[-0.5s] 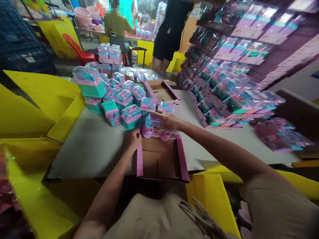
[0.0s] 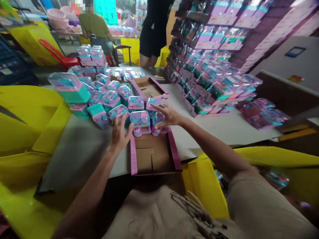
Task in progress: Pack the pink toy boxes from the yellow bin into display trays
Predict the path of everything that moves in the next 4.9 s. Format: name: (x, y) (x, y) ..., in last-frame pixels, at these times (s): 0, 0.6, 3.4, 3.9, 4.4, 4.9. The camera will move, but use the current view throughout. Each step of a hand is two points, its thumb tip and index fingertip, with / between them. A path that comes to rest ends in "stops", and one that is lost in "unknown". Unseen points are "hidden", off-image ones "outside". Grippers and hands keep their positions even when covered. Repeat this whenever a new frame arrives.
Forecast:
purple toy box with clear lid: (141, 123) (147, 122) hidden (144, 121) stops
purple toy box with clear lid: (159, 122) (165, 120) hidden (165, 120) stops
pink toy box with clear lid: hidden hidden (40, 190) (124, 156) (173, 158) (168, 161)
left hand: (134, 124)/(132, 113) (149, 125)/(154, 112) unknown
right hand: (152, 128)/(147, 105) (161, 127)/(153, 110) (29, 189)/(45, 162) (126, 151)/(129, 134) (178, 171)/(179, 143) (193, 152)/(172, 140)

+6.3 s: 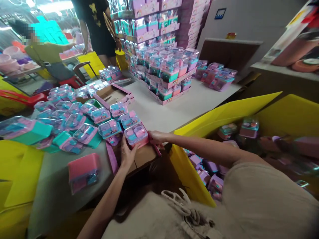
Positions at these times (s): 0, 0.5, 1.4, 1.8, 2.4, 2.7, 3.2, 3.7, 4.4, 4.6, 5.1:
pink cardboard display tray: (134, 146) (134, 146) (134, 146) (134, 146) (134, 146) (134, 146) (134, 146) (133, 150) (125, 155) stops
pink toy box with clear lid: (84, 172) (84, 172) (85, 165) (99, 144) (115, 148) (118, 146) (117, 145) stops
teal toy box with clear lid: (88, 135) (88, 135) (88, 135) (88, 135) (88, 135) (88, 135) (88, 135) (88, 135) (66, 146) (70, 154) (112, 160)
left hand: (139, 143)/(125, 133) (130, 151)/(108, 139) (66, 178)/(78, 158) (112, 157)/(107, 149) (110, 161)/(107, 150) (121, 152)/(117, 134) (123, 150)/(117, 131) (113, 160)/(114, 159) (57, 149)/(41, 153) (36, 170)/(28, 162) (102, 187)/(108, 166)
right hand: (153, 144)/(147, 139) (153, 144)/(153, 132) (102, 184)/(81, 167) (109, 155)/(93, 133) (115, 153)/(98, 147) (135, 145)/(126, 131) (130, 142)/(124, 128) (151, 144)/(148, 139) (123, 151)/(110, 142) (82, 170)/(41, 155) (114, 155)/(119, 157)

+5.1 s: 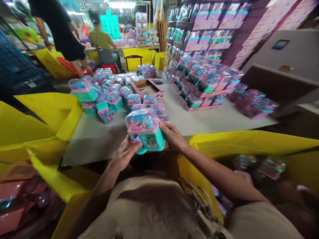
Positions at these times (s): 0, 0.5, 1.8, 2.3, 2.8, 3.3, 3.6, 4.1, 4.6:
teal toy box with clear lid: (145, 131) (153, 139) (162, 138) stops
teal toy box with clear lid: (105, 113) (105, 113) (105, 113) (109, 116) (113, 121) (129, 132) (131, 124) (141, 130) (142, 135)
left hand: (141, 142)/(141, 133) (152, 159)/(147, 137) (141, 133)/(133, 121) unknown
right hand: (158, 123)/(152, 130) (171, 127)/(160, 125) (180, 136)/(176, 134) (173, 134)/(165, 127) (126, 134)/(104, 132) (133, 132)/(124, 119) (133, 128)/(136, 110) (144, 140)/(142, 118) (143, 140)/(135, 123)

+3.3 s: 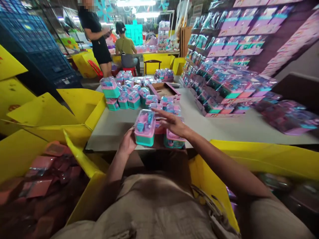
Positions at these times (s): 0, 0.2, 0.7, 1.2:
teal toy box with clear lid: (145, 127) (149, 120) (156, 127) (157, 133)
left hand: (135, 125)/(141, 123) (142, 128)/(128, 118) (149, 141)/(146, 136) (145, 140)/(147, 136)
right hand: (155, 124)/(147, 113) (154, 121)/(157, 107) (160, 135)/(160, 115) (158, 137)/(152, 120)

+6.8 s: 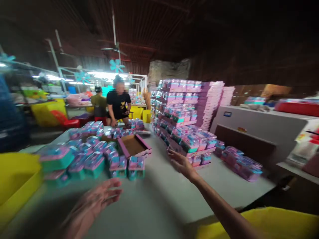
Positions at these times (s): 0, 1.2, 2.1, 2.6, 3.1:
pink cardboard display tray: (134, 145) (134, 145) (144, 155) (159, 170) outside
left hand: (101, 191)/(114, 182) (62, 225)/(66, 217) (94, 195)/(95, 194) (115, 186)/(115, 171) (88, 237)/(85, 223)
right hand: (170, 159)/(167, 149) (149, 202)/(143, 196) unknown

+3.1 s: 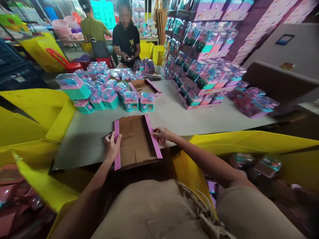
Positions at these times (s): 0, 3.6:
left hand: (120, 136)/(115, 131) (159, 135)/(151, 115)
right hand: (153, 134)/(154, 134) (199, 141)/(189, 122)

